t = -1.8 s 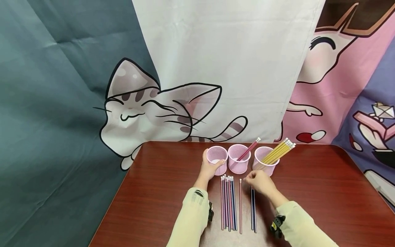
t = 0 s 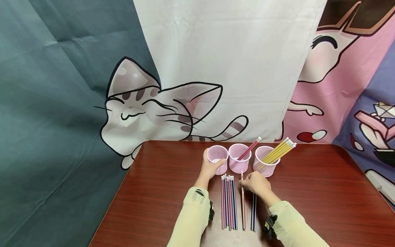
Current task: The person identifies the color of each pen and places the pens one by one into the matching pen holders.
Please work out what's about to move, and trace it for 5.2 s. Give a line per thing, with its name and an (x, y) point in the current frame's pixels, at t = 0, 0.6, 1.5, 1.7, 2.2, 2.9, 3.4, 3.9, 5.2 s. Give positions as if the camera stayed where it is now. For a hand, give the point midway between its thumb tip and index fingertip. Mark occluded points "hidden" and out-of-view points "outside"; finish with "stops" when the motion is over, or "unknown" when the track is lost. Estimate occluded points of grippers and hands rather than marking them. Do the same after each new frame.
red striped pencil: (243, 201) (243, 188) (247, 163) (247, 157) (252, 139) (250, 147) (249, 150) (249, 150) hidden
right hand: (244, 185) (245, 173) (248, 148) (249, 144) (256, 128) (257, 141) (256, 146) (257, 146) (231, 192)

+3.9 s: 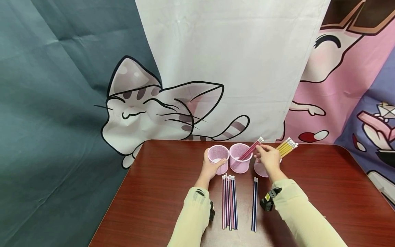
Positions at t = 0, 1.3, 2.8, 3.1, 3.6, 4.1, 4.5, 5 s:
red striped pencil: (232, 202) (232, 202) (233, 198) (233, 195) (238, 180) (241, 171) (243, 164) (248, 151)
right hand: (259, 146) (232, 192) (233, 189) (233, 185) (239, 171) (244, 160) (246, 155) (252, 141)

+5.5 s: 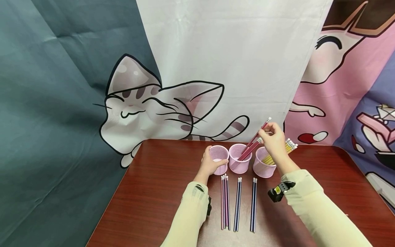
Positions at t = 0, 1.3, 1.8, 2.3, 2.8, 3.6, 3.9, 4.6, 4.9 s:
red striped pencil: (256, 137) (251, 149) (250, 149) hidden hidden hidden hidden hidden hidden
red striped pencil: (226, 200) (226, 200) (226, 200) (226, 200) (226, 200) (228, 200) (228, 197) (232, 190) (233, 183)
right hand: (262, 131) (256, 147) (254, 149) (227, 186) (228, 193) (228, 192) (228, 192) (233, 184) (235, 178)

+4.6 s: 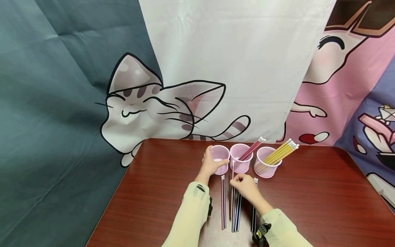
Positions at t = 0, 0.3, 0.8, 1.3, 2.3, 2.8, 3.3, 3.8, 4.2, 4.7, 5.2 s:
red striped pencil: (233, 190) (235, 183) (239, 170) (244, 155) (254, 144) (252, 150) hidden hidden hidden hidden hidden
blue striped pencil: (225, 202) (225, 202) (225, 202) (225, 202) (225, 202) (225, 202) (225, 202) (225, 202) (224, 202) (230, 204) (235, 206)
right hand: (234, 184) (236, 178) (240, 164) (246, 150) (259, 142) (256, 150) (256, 153) (230, 181) (221, 193) (226, 195) (230, 194)

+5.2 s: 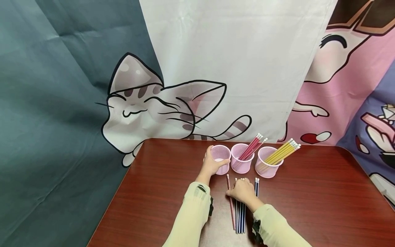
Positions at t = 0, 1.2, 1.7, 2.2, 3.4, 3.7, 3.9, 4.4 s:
red striped pencil: (231, 202) (251, 167) (257, 143) (257, 147) hidden hidden hidden hidden
left hand: (221, 153) (220, 154) (220, 153) (220, 154) (219, 152) (215, 152) (229, 176) (233, 195)
right hand: (231, 194) (252, 162) (261, 140) (261, 144) (284, 158) (276, 158) (273, 157) (271, 157)

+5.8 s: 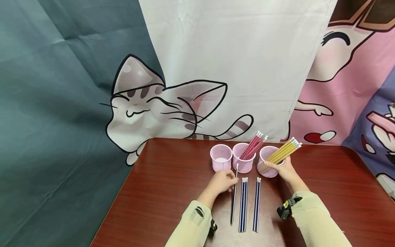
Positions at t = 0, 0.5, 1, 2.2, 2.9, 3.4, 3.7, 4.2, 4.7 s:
blue striped pencil: (235, 193) (233, 181) (221, 154) (216, 152) stops
left hand: (237, 182) (234, 169) (219, 143) (212, 149) (208, 149) (222, 182) (239, 191) stops

